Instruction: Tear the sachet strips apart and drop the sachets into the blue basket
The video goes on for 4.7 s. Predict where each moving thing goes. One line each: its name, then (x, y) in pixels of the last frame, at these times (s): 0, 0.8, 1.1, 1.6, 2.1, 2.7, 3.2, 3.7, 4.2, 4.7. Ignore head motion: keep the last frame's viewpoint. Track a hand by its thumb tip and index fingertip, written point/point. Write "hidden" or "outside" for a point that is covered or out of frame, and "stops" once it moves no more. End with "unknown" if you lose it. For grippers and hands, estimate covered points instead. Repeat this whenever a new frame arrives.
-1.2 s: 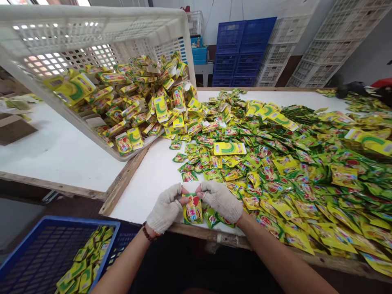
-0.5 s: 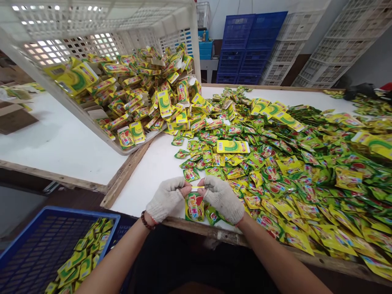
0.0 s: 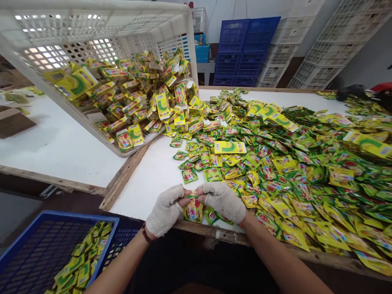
small yellow carton: (230, 148) (230, 148) (230, 148) (230, 148) (230, 148) (230, 139) (200, 181) (200, 187) (201, 182) (197, 194)
bunch of yellow-green sachets: hidden (231, 186) (228, 186) (213, 194) (205, 189) (252, 155) (220, 167) (214, 180) hidden hidden
left hand: (187, 197)/(190, 193) (211, 188)/(204, 185) (204, 191)/(202, 185) (196, 194)/(197, 190) (209, 192)/(206, 184) (223, 147)/(224, 142) (199, 186)/(195, 167) (195, 191)/(198, 179) (194, 188)/(195, 177) (198, 182)/(193, 175)
right hand: (198, 197)/(195, 196) (231, 185)/(237, 185) (228, 188)/(231, 185) (223, 189)/(221, 195) (207, 182)/(204, 177) (248, 153)/(246, 151) (217, 166)/(216, 167) (211, 181)/(211, 178) (211, 180)/(208, 183) (203, 184)/(200, 182)

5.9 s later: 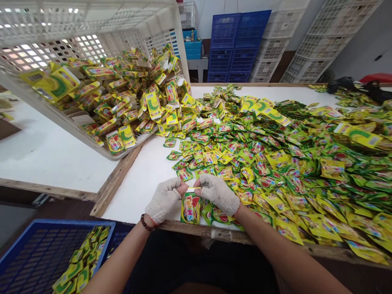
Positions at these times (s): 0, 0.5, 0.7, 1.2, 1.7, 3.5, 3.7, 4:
small yellow carton: (115, 142) (115, 142) (115, 142) (115, 142) (115, 142) (186, 193) (192, 184) hidden
bunch of yellow-green sachets: hidden hidden hidden (225, 174) (210, 185) hidden hidden hidden
left hand: (188, 185)/(185, 193) (181, 196)/(183, 196) unknown
right hand: (195, 191)/(195, 190) (196, 194)/(193, 192) (211, 173)/(208, 174) (222, 178)/(227, 170) (211, 180)/(211, 177) unknown

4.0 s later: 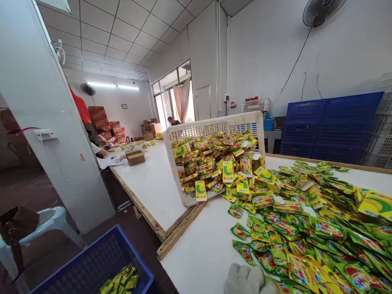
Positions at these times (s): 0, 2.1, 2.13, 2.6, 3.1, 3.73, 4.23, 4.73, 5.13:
bunch of yellow-green sachets: hidden hidden hidden hidden (280, 290) (289, 289) outside (280, 288) (280, 292)
left hand: (265, 281)/(260, 285) outside outside outside (198, 239)/(199, 244) (278, 249)/(272, 256) (279, 279)/(264, 283) unknown

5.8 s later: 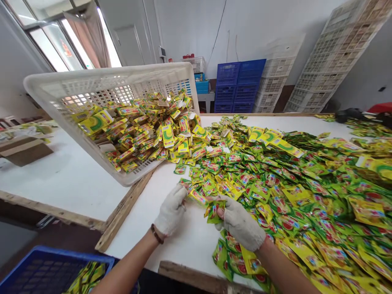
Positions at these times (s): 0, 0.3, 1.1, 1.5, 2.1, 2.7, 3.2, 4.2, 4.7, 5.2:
small yellow carton: (195, 194) (186, 234) (180, 215) (190, 220) (199, 218) (197, 233) (199, 247) (201, 249) (200, 252) hidden
left hand: (184, 200)/(192, 196) (191, 217)/(185, 204) (177, 229)/(175, 206) (193, 227)/(191, 216) (196, 224)/(197, 209) (195, 222)/(187, 210) (194, 227)/(192, 216) (198, 224)/(191, 232) (200, 236)/(200, 232) (155, 209)/(153, 216)
right hand: (215, 210)/(210, 202) (212, 204)/(214, 202) (213, 203)/(215, 203) (209, 210)/(210, 209) (210, 216)/(207, 220) (210, 212)/(209, 209) (205, 223)/(203, 218) (209, 226)/(209, 231) (208, 237)/(206, 237) (232, 190)/(231, 185)

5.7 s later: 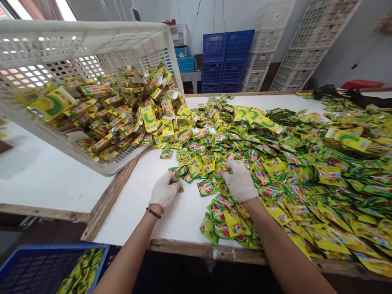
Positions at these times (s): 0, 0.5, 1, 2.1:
bunch of yellow-green sachets: (222, 171) (192, 201) (192, 204) (194, 194)
left hand: (178, 183)/(176, 183) (187, 187)/(181, 188) (188, 191)/(184, 191) (167, 131)/(166, 136)
right hand: (222, 170)/(223, 168) (193, 197)/(194, 201) (194, 197)/(193, 193) (194, 191)/(191, 187)

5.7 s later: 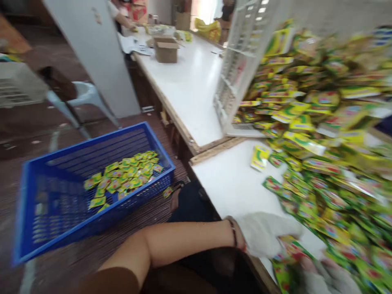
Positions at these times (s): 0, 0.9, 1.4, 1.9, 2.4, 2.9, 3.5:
small yellow carton: (290, 261) (292, 259) (300, 269) hidden hidden hidden hidden
bunch of yellow-green sachets: hidden hidden hidden (314, 205) (298, 203) (318, 206) (321, 207)
left hand: (288, 246)/(300, 244) (313, 245)/(297, 242) (310, 258)/(304, 260) unknown
right hand: (301, 254)/(311, 249) (319, 258)/(304, 247) (318, 272)/(306, 251) (328, 212)/(319, 207) (306, 208)/(312, 211) (333, 215)/(326, 214) (327, 210)/(318, 201)

